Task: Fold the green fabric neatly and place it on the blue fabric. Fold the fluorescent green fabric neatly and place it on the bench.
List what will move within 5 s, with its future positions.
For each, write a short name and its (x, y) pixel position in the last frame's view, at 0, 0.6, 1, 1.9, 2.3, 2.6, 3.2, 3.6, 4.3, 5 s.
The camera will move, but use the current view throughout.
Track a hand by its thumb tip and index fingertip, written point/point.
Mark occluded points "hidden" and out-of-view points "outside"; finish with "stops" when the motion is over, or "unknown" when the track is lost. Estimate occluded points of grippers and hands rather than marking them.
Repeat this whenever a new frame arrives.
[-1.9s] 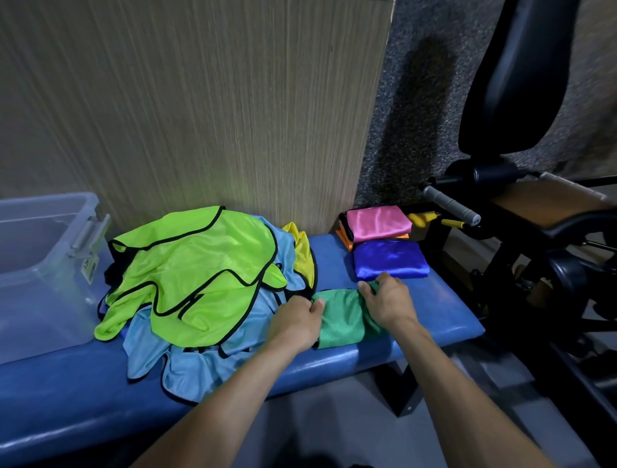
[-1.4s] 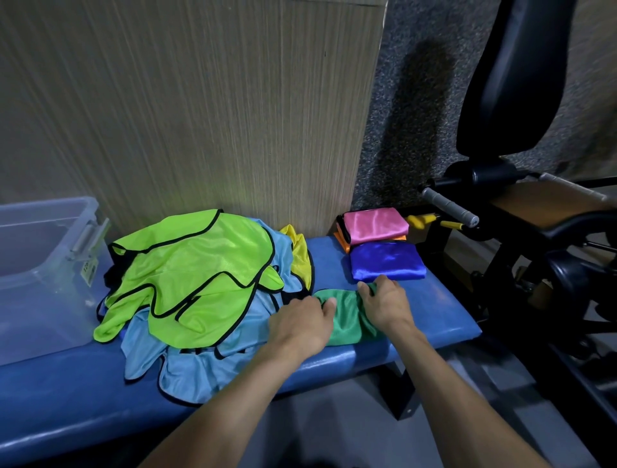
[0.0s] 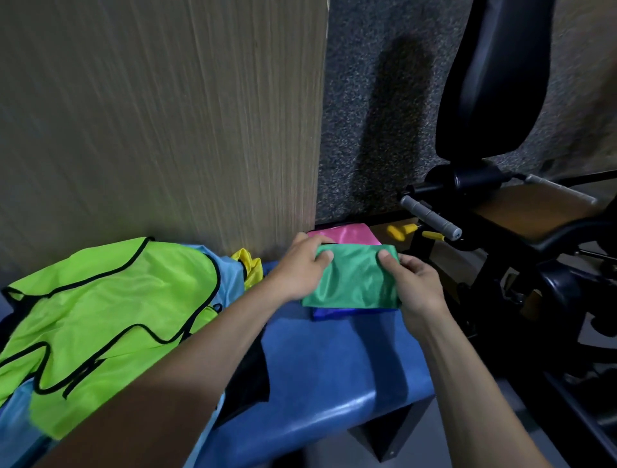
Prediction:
green folded fabric: (353, 277) (356, 293) (360, 292) (357, 282) (353, 278) (354, 276) (362, 279) stops
fluorescent green vest with black trim: (106, 318) (106, 318) (106, 318) (106, 318) (106, 318) (106, 318) (106, 318) (106, 318) (115, 331) (144, 366)
left hand: (329, 251)/(332, 244) (334, 278)/(343, 263) (350, 275)/(341, 259) (360, 297)/(338, 261) (359, 314)/(345, 266) (349, 312)/(345, 268) (187, 328)/(187, 304) (54, 340)/(52, 348) (3, 331)/outside (51, 364)/(60, 364)
right hand: (379, 254)/(381, 261) (378, 263)/(389, 267) (385, 261)/(393, 271) (380, 267)/(388, 250) (356, 278)/(361, 266) (350, 282)/(364, 263) (248, 299)/(257, 273) (136, 357)/(145, 310) (101, 263)/(92, 276) (150, 337)/(141, 350)

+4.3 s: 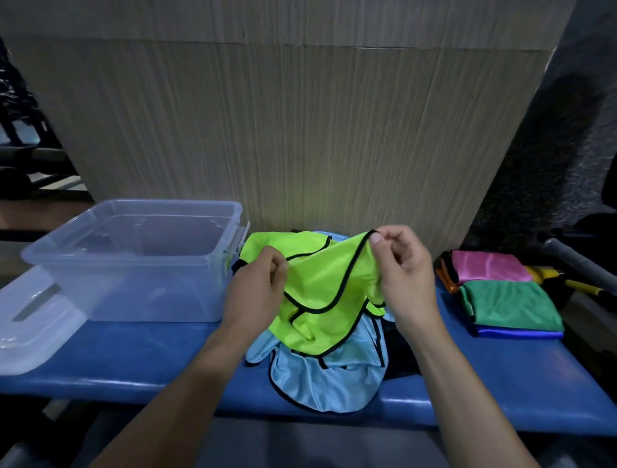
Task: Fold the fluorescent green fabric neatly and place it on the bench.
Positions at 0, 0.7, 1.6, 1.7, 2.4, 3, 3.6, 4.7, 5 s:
fluorescent green vest with black trim: (320, 288) (343, 317) (339, 343) (341, 343) (358, 360) (370, 367) (367, 360) (309, 385) (365, 390)
left hand: (285, 266)/(284, 269) (343, 288)/(361, 288) (303, 251)/(317, 253) (306, 243)/(325, 243) outside/(317, 5) (409, 154)/(263, 189) (260, 161)/(266, 196) (257, 163)/(274, 198) (284, 186)/(287, 207)
right hand: (374, 235)/(373, 242) (374, 293)/(374, 299) (395, 295)/(397, 302) (389, 295)/(391, 302) (416, 85)/(444, 145) (372, 45)/(430, 109) (424, 177)/(454, 232) (309, 195)/(304, 257) (318, 110)/(340, 190)

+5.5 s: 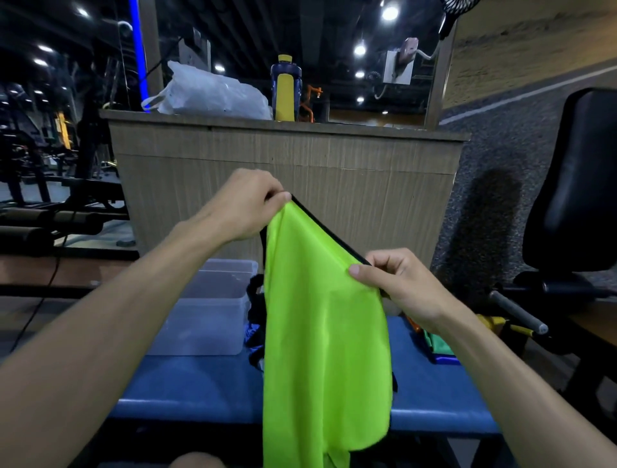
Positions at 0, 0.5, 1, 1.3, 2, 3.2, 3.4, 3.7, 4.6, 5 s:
fluorescent green vest with black trim: (326, 343) (294, 317) (332, 323) (316, 333) (310, 342) (321, 386) (335, 388) (354, 347) (353, 342) (351, 340)
left hand: (290, 191)/(271, 207) (221, 136)/(224, 153) (225, 188)/(214, 194) (222, 202)/(222, 197) (222, 228)/(218, 236) (324, 267)/(326, 269) (316, 258)/(331, 266) (288, 259)/(304, 252) (319, 341)/(304, 318) (293, 307)/(293, 295)
right hand: (347, 269)/(377, 290) (400, 267)/(419, 282) (448, 215)/(438, 223) (437, 244)/(431, 253) (429, 257)/(425, 262) (331, 256)/(334, 271) (327, 271)/(343, 274) (371, 249)/(364, 254) (356, 225)/(347, 231) (368, 225)/(357, 226)

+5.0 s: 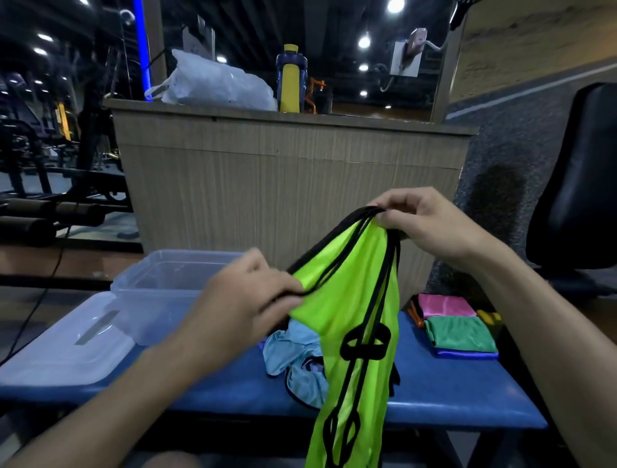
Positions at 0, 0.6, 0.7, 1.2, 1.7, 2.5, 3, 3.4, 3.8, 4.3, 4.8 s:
fluorescent green vest with black trim: (357, 333) (323, 333) (330, 337) (320, 314) (443, 361) (375, 365) (350, 389) (350, 389) (348, 389) (355, 371) (334, 354)
left hand: (301, 299)/(301, 287) (314, 192)/(313, 181) (304, 199)/(300, 192) (327, 164)/(313, 181) (404, 247)/(406, 244) (263, 316)/(258, 328) (333, 350)/(332, 341) (343, 359)/(360, 354) (348, 361)/(366, 350) (352, 351)/(360, 336) (397, 359)/(403, 353)
right hand: (376, 217)/(365, 218) (394, 235)/(383, 237) (393, 231)/(382, 232) (391, 229)/(388, 245) (463, 271)/(467, 288) (299, 293)/(292, 289) (320, 309)/(311, 306) (434, 393)/(439, 382) (430, 418)/(430, 394) (476, 373)/(488, 363) (493, 376)/(507, 385)

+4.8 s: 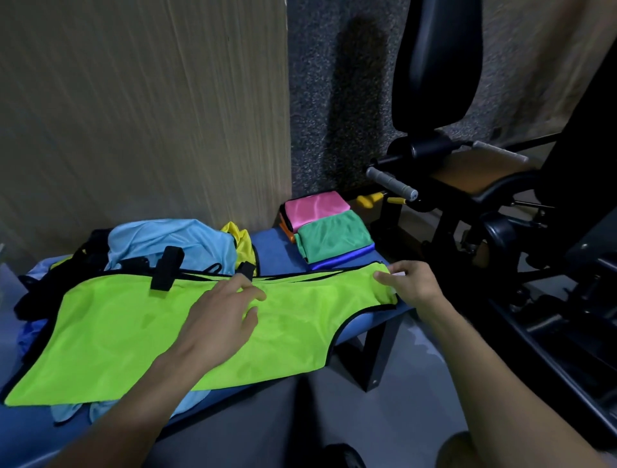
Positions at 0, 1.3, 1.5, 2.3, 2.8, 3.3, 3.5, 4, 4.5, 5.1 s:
fluorescent green vest with black trim: (183, 323) (248, 328) (253, 339) (221, 310) (214, 306) (214, 307) (216, 301) (224, 318) (205, 331) (201, 331)
left hand: (256, 306)/(264, 294) (324, 270)/(309, 269) (325, 270)/(321, 258) (370, 273)/(364, 243) (350, 260)/(356, 258) (371, 260)/(375, 259) (376, 255)/(379, 251) (364, 260)/(366, 241) (321, 370)/(334, 371) (329, 355)/(319, 344)
right hand: (371, 275)/(385, 277) (387, 263)/(389, 269) (383, 248)/(389, 268) (364, 274)/(364, 243) (375, 280)/(383, 285) (381, 268)/(373, 242) (386, 266)/(375, 237) (371, 270)/(378, 270) (366, 253)/(377, 266) (368, 250)/(378, 263)

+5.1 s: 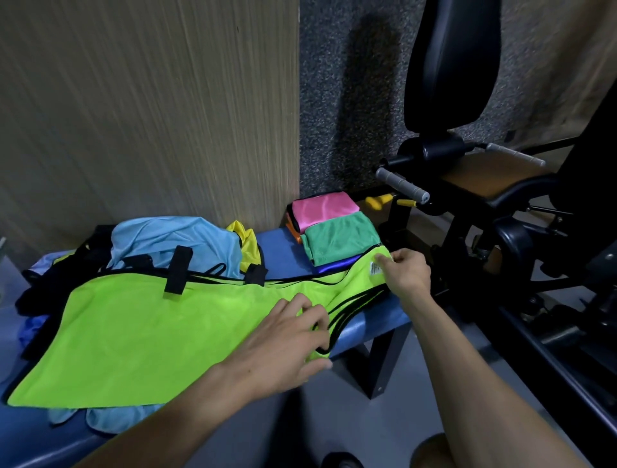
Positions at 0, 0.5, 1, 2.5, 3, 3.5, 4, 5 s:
fluorescent green vest with black trim: (202, 333) (202, 336) (231, 348) (220, 334) (170, 354) (138, 357) (151, 346) (182, 340)
left hand: (334, 364)/(324, 351) (305, 322)/(305, 303) (277, 279)/(255, 273) (179, 288)/(187, 267) (157, 296)/(169, 264) (69, 294)/(91, 281) (87, 277)/(95, 290) (173, 317)/(174, 278)
right hand: (377, 253)/(387, 267) (390, 259)/(391, 272) (391, 261)/(393, 272) (369, 240)/(371, 253) (162, 252)/(168, 256) (84, 277)/(90, 281) (102, 283)/(80, 270) (220, 275)/(237, 291)

